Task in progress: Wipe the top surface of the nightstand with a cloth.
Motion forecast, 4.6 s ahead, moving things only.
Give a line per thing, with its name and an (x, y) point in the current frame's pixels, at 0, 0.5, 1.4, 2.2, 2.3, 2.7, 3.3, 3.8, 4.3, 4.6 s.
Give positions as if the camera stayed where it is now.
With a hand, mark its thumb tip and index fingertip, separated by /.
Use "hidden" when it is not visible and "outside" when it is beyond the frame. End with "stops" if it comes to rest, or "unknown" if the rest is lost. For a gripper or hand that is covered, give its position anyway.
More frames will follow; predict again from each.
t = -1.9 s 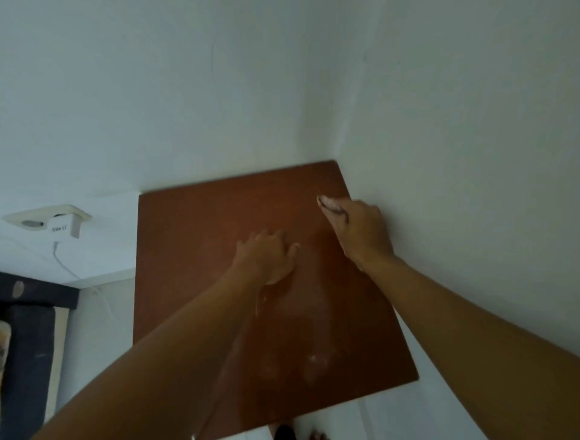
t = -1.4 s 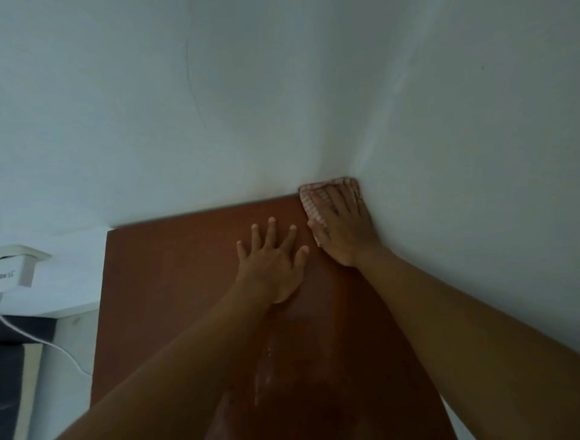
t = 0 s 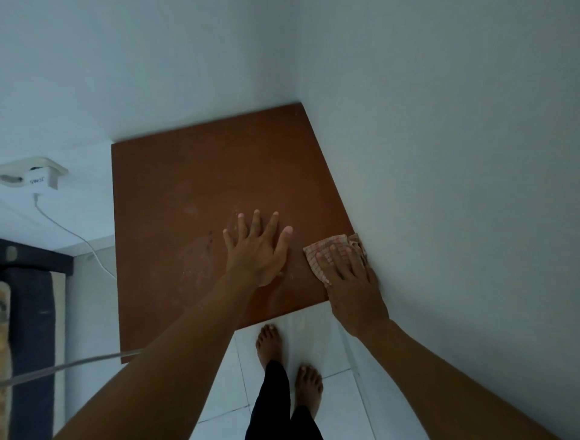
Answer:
red and white checked cloth: (330, 254) (353, 306) (239, 122) (259, 175) (267, 201) (290, 295) (286, 281) (202, 130) (210, 131) (211, 137)
left hand: (288, 230)/(275, 212) (287, 236)/(273, 215) (223, 147)/(218, 137) (233, 181)/(229, 171) (235, 198)/(230, 187) (245, 273)/(238, 250) (228, 271)/(221, 246) (187, 169)/(186, 160) (193, 163)/(190, 151) (192, 162)/(191, 152)
right hand: (335, 296)/(326, 263) (377, 353)/(351, 316) (235, 129)/(239, 113) (246, 197)/(249, 174) (252, 222)/(254, 196) (289, 315)/(281, 292) (295, 294)/(293, 269) (204, 135)/(205, 121) (201, 142)/(200, 123) (205, 150)/(202, 131)

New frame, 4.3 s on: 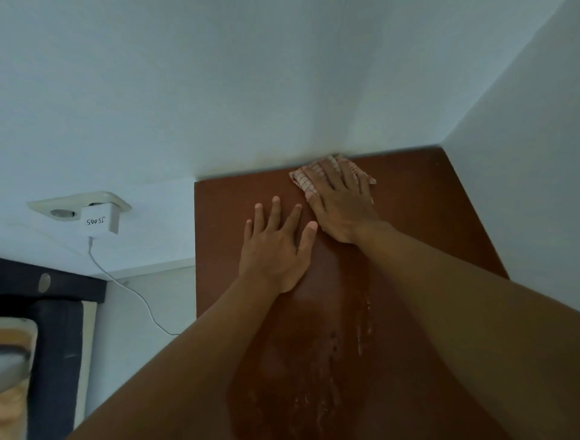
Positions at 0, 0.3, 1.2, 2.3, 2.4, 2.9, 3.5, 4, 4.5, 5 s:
red and white checked cloth: (324, 177) (327, 186) outside (302, 234) (283, 195) (266, 191) (287, 302) outside outside (236, 209)
left hand: (312, 227)/(298, 203) (311, 225)/(299, 204) outside (262, 302)/(249, 262) (256, 256)/(247, 229) (248, 227)/(244, 204) (255, 322)/(247, 285) outside/(256, 439) outside/(238, 430) (208, 280)/(205, 248)
right hand: (312, 191)/(309, 164) (319, 204)/(313, 176) outside (312, 245)/(300, 210) (288, 205)/(282, 177) (266, 201)/(269, 172) (280, 332)/(284, 281) outside outside (254, 229)/(246, 199)

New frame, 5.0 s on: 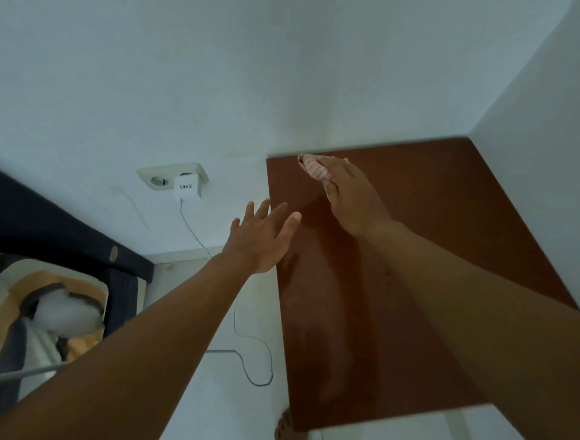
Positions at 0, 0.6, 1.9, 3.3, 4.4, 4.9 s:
red and white checked cloth: (314, 168) (300, 174) outside (288, 169) (301, 240) (318, 370)
left hand: (296, 216)/(284, 202) (286, 195)/(281, 177) (307, 401)/(279, 343) (288, 172)/(278, 158) (312, 254)/(297, 228) (323, 406)/(315, 360)
right hand: (329, 183)/(321, 162) (301, 180)/(301, 157) outside (326, 175)/(321, 159) (343, 225)/(333, 205) (398, 355)/(386, 317)

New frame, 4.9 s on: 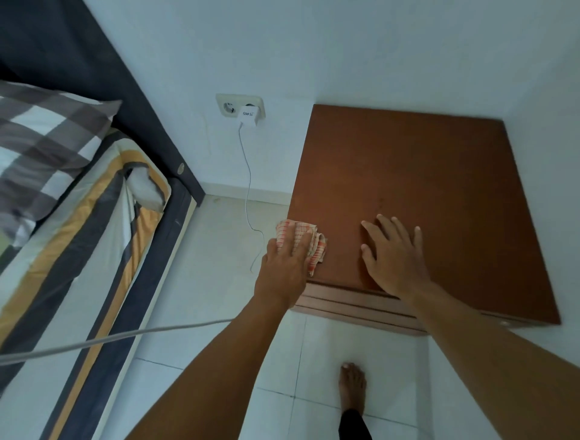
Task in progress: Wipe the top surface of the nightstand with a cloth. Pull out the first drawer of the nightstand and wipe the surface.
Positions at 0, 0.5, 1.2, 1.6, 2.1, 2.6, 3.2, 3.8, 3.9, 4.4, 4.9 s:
red and white checked cloth: (304, 241) (299, 310) (407, 273) (383, 304) (402, 402) (400, 358) (393, 347) (392, 346) (391, 345) (394, 347) (398, 350)
left hand: (301, 265)/(304, 235) (288, 326)/(298, 293) (410, 261)/(385, 218) (374, 252)/(369, 251) (325, 333)/(319, 306) (315, 325)/(313, 281) (312, 323)/(312, 281) (312, 319)/(311, 272) (310, 316)/(310, 271) (322, 310)/(309, 267) (324, 310)/(311, 264)
right hand: (366, 247)/(367, 223) (378, 285)/(380, 253) (415, 254)/(403, 257) (383, 291)/(394, 278) (378, 353)/(401, 371) (378, 350)/(409, 306) (374, 340)/(405, 296) (373, 341)/(403, 296) (373, 340)/(403, 296) (369, 338)/(405, 293) (369, 338)/(407, 293)

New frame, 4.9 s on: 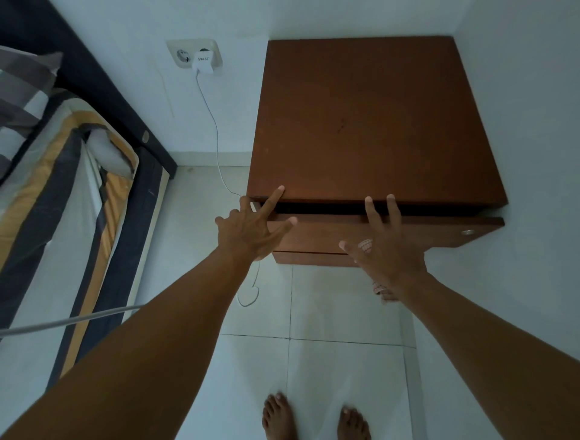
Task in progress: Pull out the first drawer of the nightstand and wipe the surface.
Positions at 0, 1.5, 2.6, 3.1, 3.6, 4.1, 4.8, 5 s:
red and white checked cloth: (367, 248) (393, 232) (286, 214) (382, 237) (432, 246) (303, 235) (454, 236) (394, 251)
left hand: (295, 221)/(280, 185) (278, 233)/(258, 214) (265, 248)/(257, 217) (270, 259)/(257, 220) (276, 261)/(255, 221) (282, 267)/(256, 221) (283, 268)/(256, 222) (285, 271)/(257, 224)
right hand: (340, 241)/(371, 197) (411, 231)/(414, 215) (305, 227)/(296, 204) (396, 245)/(394, 225) (434, 254)/(433, 239) (302, 240)/(311, 215) (465, 239)/(474, 220) (398, 255)/(410, 238)

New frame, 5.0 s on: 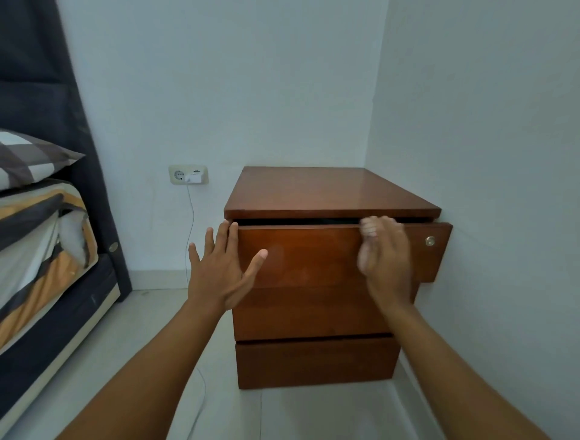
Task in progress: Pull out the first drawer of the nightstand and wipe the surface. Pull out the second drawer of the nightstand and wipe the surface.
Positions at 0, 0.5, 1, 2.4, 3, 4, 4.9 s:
red and white checked cloth: (368, 240) (314, 265) (412, 259) (401, 271) (338, 276) (335, 323) (341, 327)
wooden drawer with lock: (339, 256) (339, 256) (339, 256) (339, 256) (331, 250) (327, 246) (327, 246)
left hand: (263, 250)/(234, 220) (262, 252)/(233, 224) (265, 253)/(234, 224) (269, 256)/(232, 224) (274, 261)/(245, 233) (264, 294)/(247, 273) (265, 291)/(244, 275)
right hand: (372, 241)/(376, 222) (313, 273)/(324, 245) (412, 261)/(428, 243) (404, 289)/(412, 259) (340, 280)/(341, 240) (317, 297)/(330, 272) (312, 297)/(329, 274)

